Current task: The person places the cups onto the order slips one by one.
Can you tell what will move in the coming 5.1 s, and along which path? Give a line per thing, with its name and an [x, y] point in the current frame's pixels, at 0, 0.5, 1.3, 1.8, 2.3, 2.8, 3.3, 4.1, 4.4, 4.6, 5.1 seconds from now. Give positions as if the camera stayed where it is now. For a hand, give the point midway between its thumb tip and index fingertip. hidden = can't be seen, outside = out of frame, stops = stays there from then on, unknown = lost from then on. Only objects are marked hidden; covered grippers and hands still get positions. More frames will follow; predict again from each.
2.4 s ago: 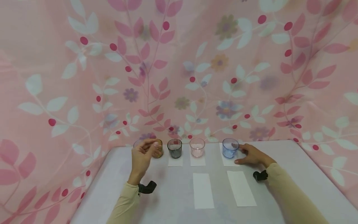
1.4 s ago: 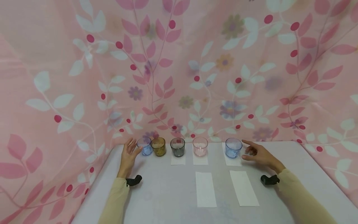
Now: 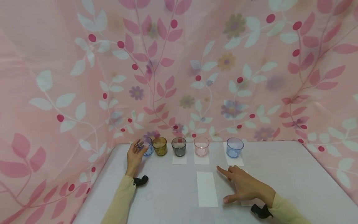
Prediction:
blue transparent cup: [146, 147] [146, 147] [141, 141] [143, 135] [160, 138] [185, 154] [204, 171] [209, 181] stops
left hand: [142, 144] [143, 144] [137, 139] [140, 133] [157, 137] [183, 153] [203, 170] [209, 180] stops
right hand: [220, 185] [213, 188] [211, 188] [211, 189] [211, 188] [211, 189] stops

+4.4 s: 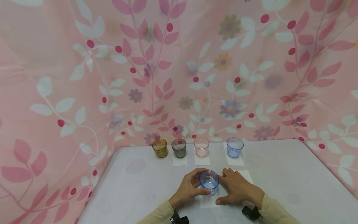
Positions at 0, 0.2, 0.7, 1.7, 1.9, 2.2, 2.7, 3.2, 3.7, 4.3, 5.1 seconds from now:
left hand: [209, 181] [209, 181] [209, 181] [164, 144] [157, 141] [155, 143] [154, 145] [157, 146] stops
right hand: [214, 191] [214, 191] [214, 191] [214, 192] [214, 192] [215, 192] [214, 191] [213, 189] [227, 181] [246, 182] [251, 185]

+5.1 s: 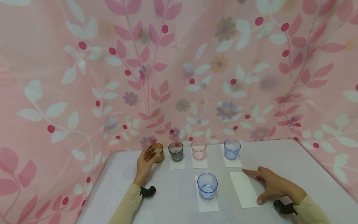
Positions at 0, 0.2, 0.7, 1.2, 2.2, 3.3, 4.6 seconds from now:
amber transparent cup: [157, 152] [156, 152] [151, 144] [158, 142] [200, 159] [246, 176] [248, 182]
left hand: [154, 151] [152, 150] [146, 143] [153, 140] [196, 157] [244, 172] [248, 180]

